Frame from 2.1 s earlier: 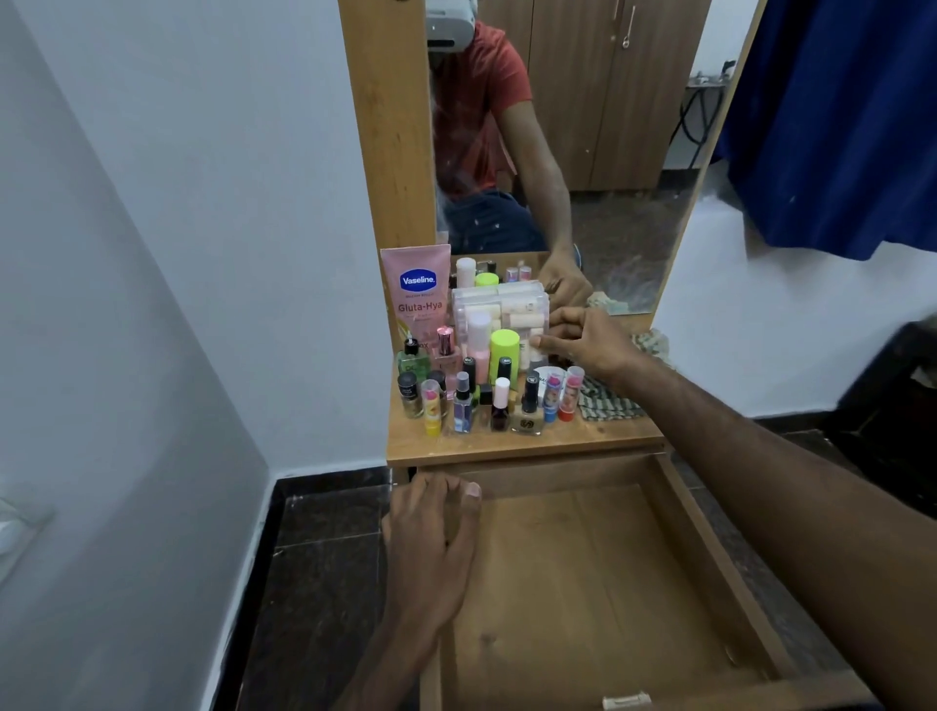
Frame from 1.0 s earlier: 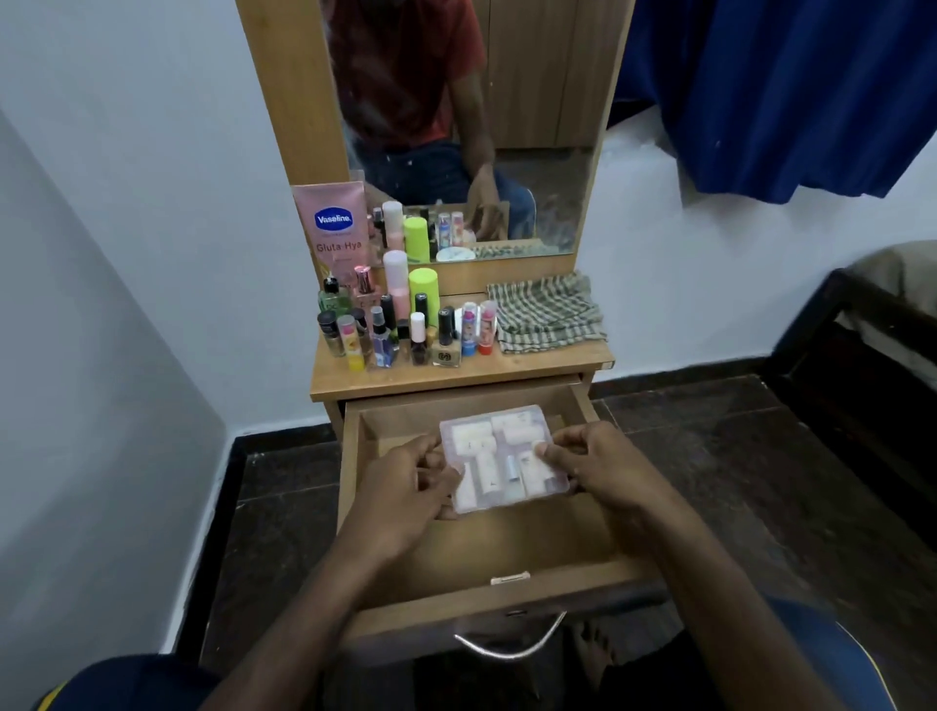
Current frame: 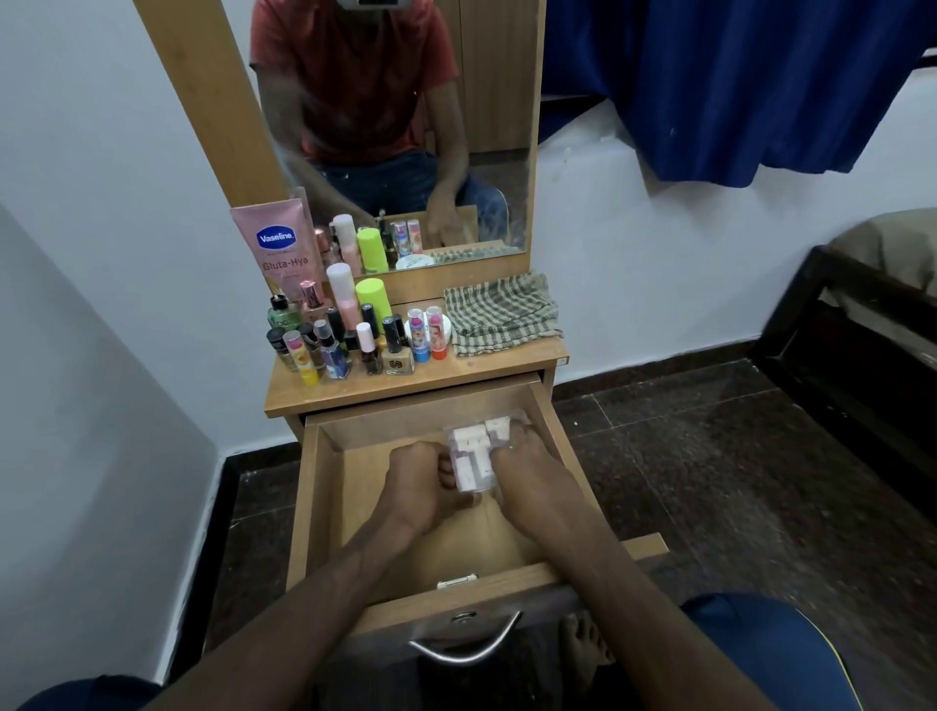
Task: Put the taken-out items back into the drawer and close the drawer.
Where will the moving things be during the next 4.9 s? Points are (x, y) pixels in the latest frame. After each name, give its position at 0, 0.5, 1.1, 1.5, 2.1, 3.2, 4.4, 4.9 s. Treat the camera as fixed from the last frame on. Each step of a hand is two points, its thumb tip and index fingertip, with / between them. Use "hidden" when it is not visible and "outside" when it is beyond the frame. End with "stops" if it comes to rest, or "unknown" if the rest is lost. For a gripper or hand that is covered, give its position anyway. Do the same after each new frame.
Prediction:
clear plastic box of white pieces: (483, 453) (491, 449) (462, 445) stops
pink Vaseline tube: (283, 255) (283, 255) (283, 255) (273, 253) (243, 146) (370, 515) (338, 517) (338, 517)
left hand: (478, 504)/(469, 480) (470, 497)/(445, 466) (385, 454)/(394, 445) (380, 463)/(393, 457) (352, 428)/(361, 433) (407, 538)/(392, 447) (223, 303)/(226, 299) (262, 272)/(264, 263)
right hand: (504, 477)/(496, 449) (486, 471)/(494, 448) (280, 222)/(301, 216) (284, 237)/(295, 235) (294, 107)/(320, 130) (400, 458)/(392, 472) (339, 318)/(338, 305) (334, 293)/(331, 267)

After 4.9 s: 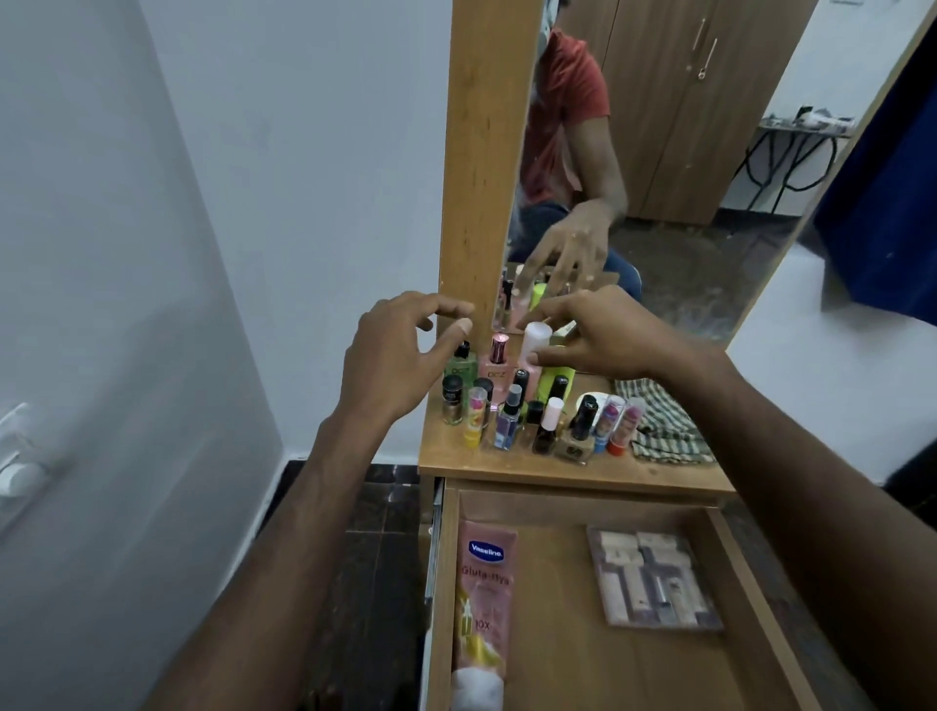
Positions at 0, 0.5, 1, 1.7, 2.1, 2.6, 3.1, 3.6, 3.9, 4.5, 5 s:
pink bottle with pale cap: (533, 356) (532, 333) (504, 260) (534, 337) (571, 575) (556, 587) (545, 603) (547, 579) (551, 574) (554, 584) (554, 584)
neon green bottle: (555, 381) (555, 381) (555, 381) (640, 278) (686, 557) (593, 597) (590, 598) (574, 561) stops
left hand: (468, 318)/(467, 306) (490, 321)/(484, 301) (521, 296)/(496, 271) (510, 310)/(558, 351) (603, 566)/(576, 559) (567, 588)/(549, 511) (564, 590)/(555, 539) (554, 628)/(548, 579) (584, 643)/(557, 581) (444, 330)/(441, 320) (457, 338)/(462, 323)
right hand: (529, 357)/(525, 325) (528, 337)/(534, 318) (558, 248)/(557, 237) (681, 253)/(667, 241) (678, 502)/(669, 503) (582, 540)/(584, 541) (592, 596)/(585, 543) (606, 598)/(601, 578) (613, 602)/(613, 577) (522, 349)/(522, 330) (488, 356)/(488, 334)

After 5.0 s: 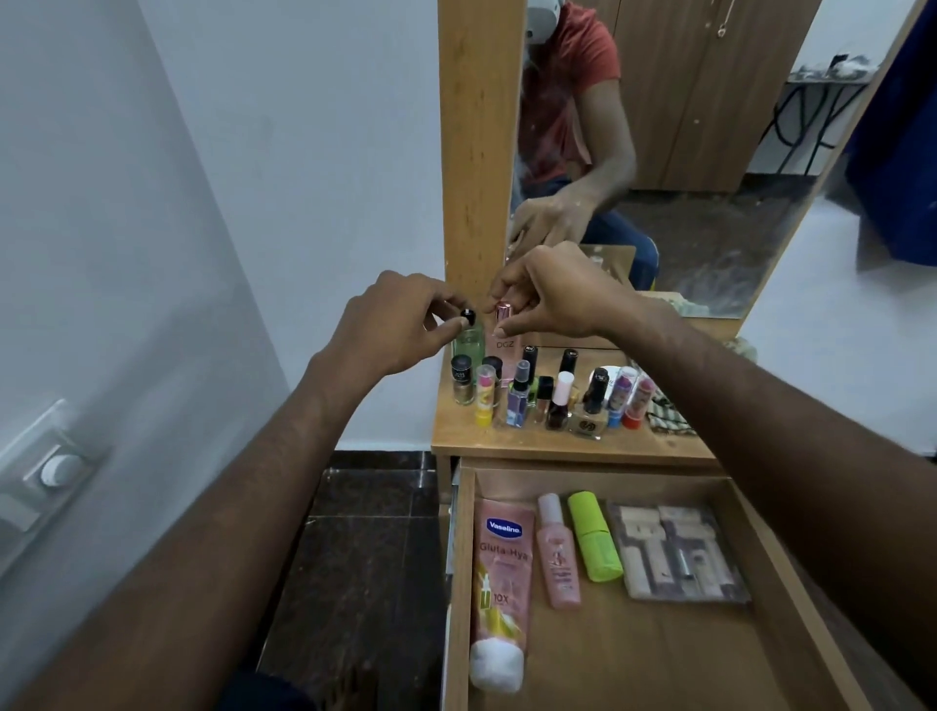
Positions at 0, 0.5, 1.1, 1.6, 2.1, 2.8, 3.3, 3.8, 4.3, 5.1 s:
green perfume bottle with black cap: (468, 340) (463, 335) (592, 527) (578, 656) (568, 672) (568, 675) (566, 674) stops
pink perfume bottle with metallic cap: (504, 343) (508, 330) (673, 451) (627, 654) (617, 675) (612, 674) (607, 675) stops
round white jar: (611, 381) (611, 381) (611, 381) (611, 381) (611, 381) (611, 381) (611, 381) (611, 381) (611, 381) (613, 342)
left hand: (464, 317)/(469, 302) (461, 334)/(461, 301) (599, 498)/(589, 444) (576, 621)/(578, 589) (566, 636)/(556, 590) (551, 620)/(545, 572) (556, 666)/(548, 585) (592, 588)/(577, 586) (561, 467)/(555, 459) (618, 545)/(602, 543)
right hand: (496, 333)/(495, 311) (516, 325)/(506, 285) (701, 443)/(692, 361) (634, 627)/(629, 591) (620, 644)/(610, 616) (627, 644)/(610, 592) (621, 704)/(600, 597) (626, 630)/(616, 569) (708, 428)/(695, 415) (625, 364)/(616, 330)

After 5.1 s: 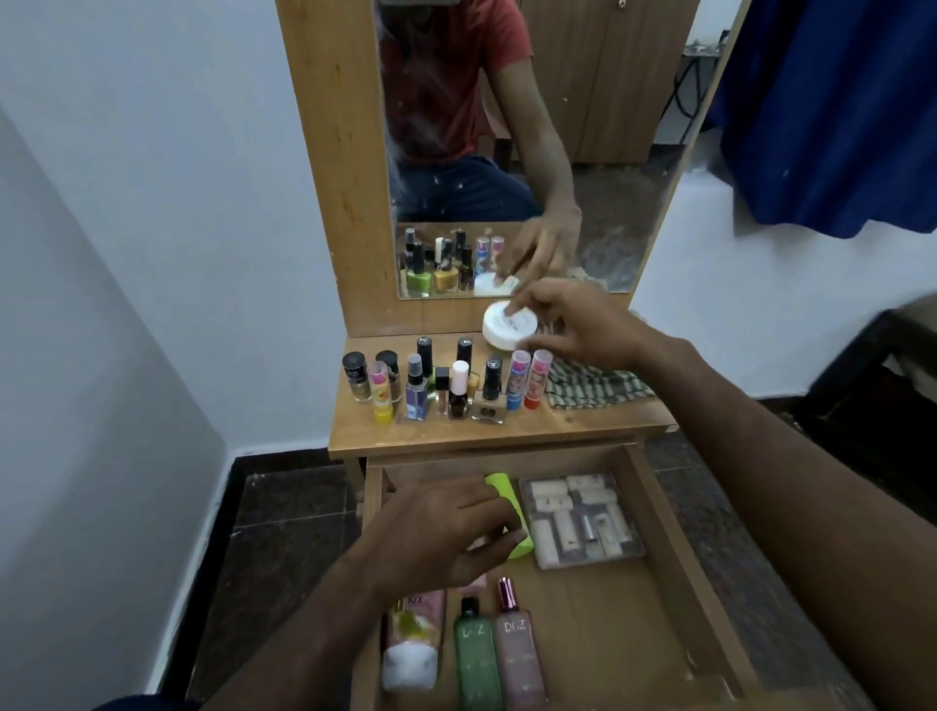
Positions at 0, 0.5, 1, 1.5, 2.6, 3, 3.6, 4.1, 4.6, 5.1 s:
round white jar: (509, 325) (578, 582) (556, 599) stops
square beige nail polish with black cap: (489, 399) (489, 399) (489, 399) (489, 399) (489, 399) (486, 399) (561, 455) (673, 646) (694, 671) (696, 668)
left hand: (519, 527)/(506, 526) (492, 496)/(483, 491) (494, 495)/(483, 489) (501, 489)/(491, 477) (382, 392)/(374, 346) (384, 393)/(375, 352) (389, 382)/(381, 346) (380, 380)/(374, 340) (379, 380)/(364, 344) (377, 375)/(366, 350)
right hand: (524, 346)/(513, 313) (587, 618)/(570, 556) (567, 634)/(558, 571) (549, 530)/(554, 513) (492, 397)/(490, 348) (494, 400)/(492, 367) (549, 416)/(555, 402) (643, 606)/(676, 586) (636, 643)/(657, 604) (595, 570)/(619, 547)

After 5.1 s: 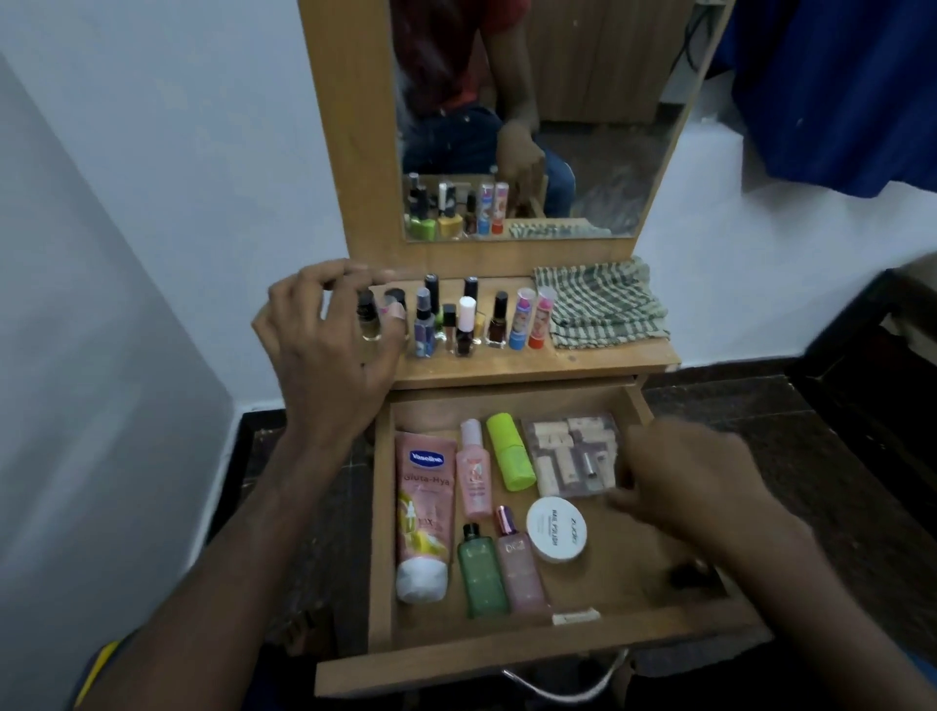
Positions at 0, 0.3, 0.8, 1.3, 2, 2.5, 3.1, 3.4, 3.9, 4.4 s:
green nail polish with black cap: (432, 299) (432, 299) (430, 302) (484, 242) (590, 553) (612, 576) (609, 585) (604, 579) (606, 587) (606, 587)
yellow nail polish with black cap: (473, 296) (473, 296) (472, 297) (520, 212) (639, 546) (636, 575) (640, 581) stops
left hand: (386, 307)/(374, 283) (439, 240)/(432, 227) (433, 277)/(440, 272) (491, 183)/(472, 180) (618, 509)/(580, 504) (634, 546)/(608, 532) (632, 562)/(600, 550) (611, 580)/(581, 562) (590, 580)/(589, 576) (529, 401)/(514, 400)
right hand: (593, 493)/(615, 473) (483, 258)/(475, 244) (471, 281)/(459, 272) (540, 160)/(542, 161) (637, 534)/(645, 489) (652, 560)/(650, 529) (645, 576)/(647, 550) (662, 558)/(633, 521) (657, 525)/(621, 520) (572, 443)/(564, 440)

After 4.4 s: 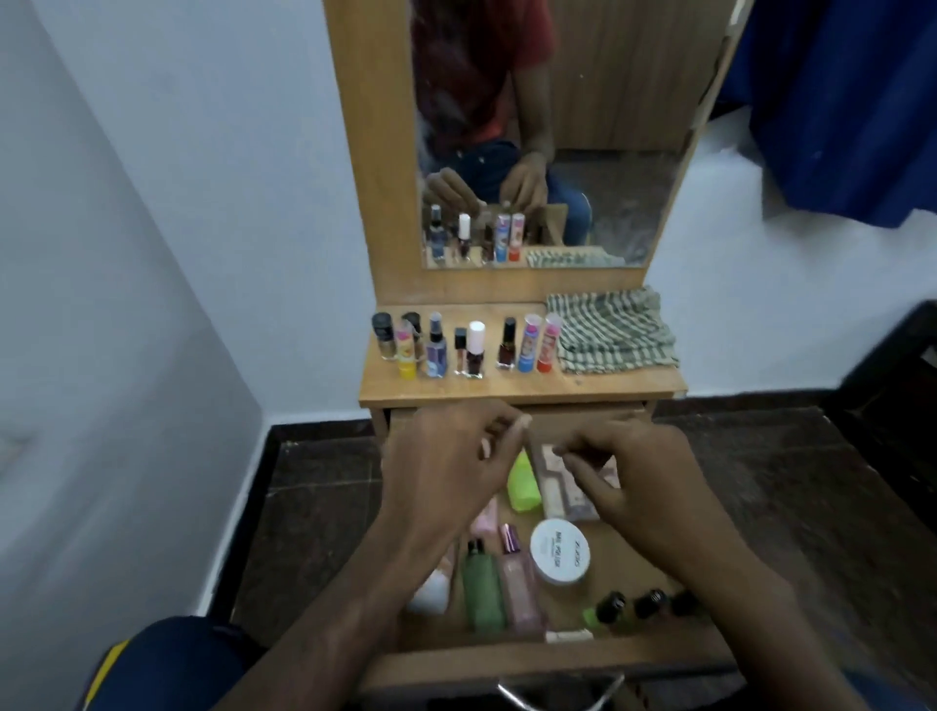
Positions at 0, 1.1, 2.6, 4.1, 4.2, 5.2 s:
dark brown nail polish with black cap: (507, 346) (501, 343) (677, 576) stops
dark nail polish with white cap: (474, 349) (472, 352) (655, 571) (635, 567) stops
small clear vial with black cap: (384, 336) (384, 336) (384, 336) (384, 336) (380, 326) (359, 291)
small clear vial with black cap: (413, 330) (413, 330) (413, 330) (413, 330) (413, 330) (422, 248)
left hand: (526, 417)/(514, 416) (473, 349)/(467, 329) (638, 560)/(647, 546) (378, 329)/(381, 297) (381, 329)/(379, 295) (365, 297)/(345, 264)
right hand: (568, 460)/(561, 456) (499, 331)/(500, 308) (671, 521)/(652, 513) (417, 299)/(397, 299) (416, 306)/(399, 301) (432, 246)/(420, 223)

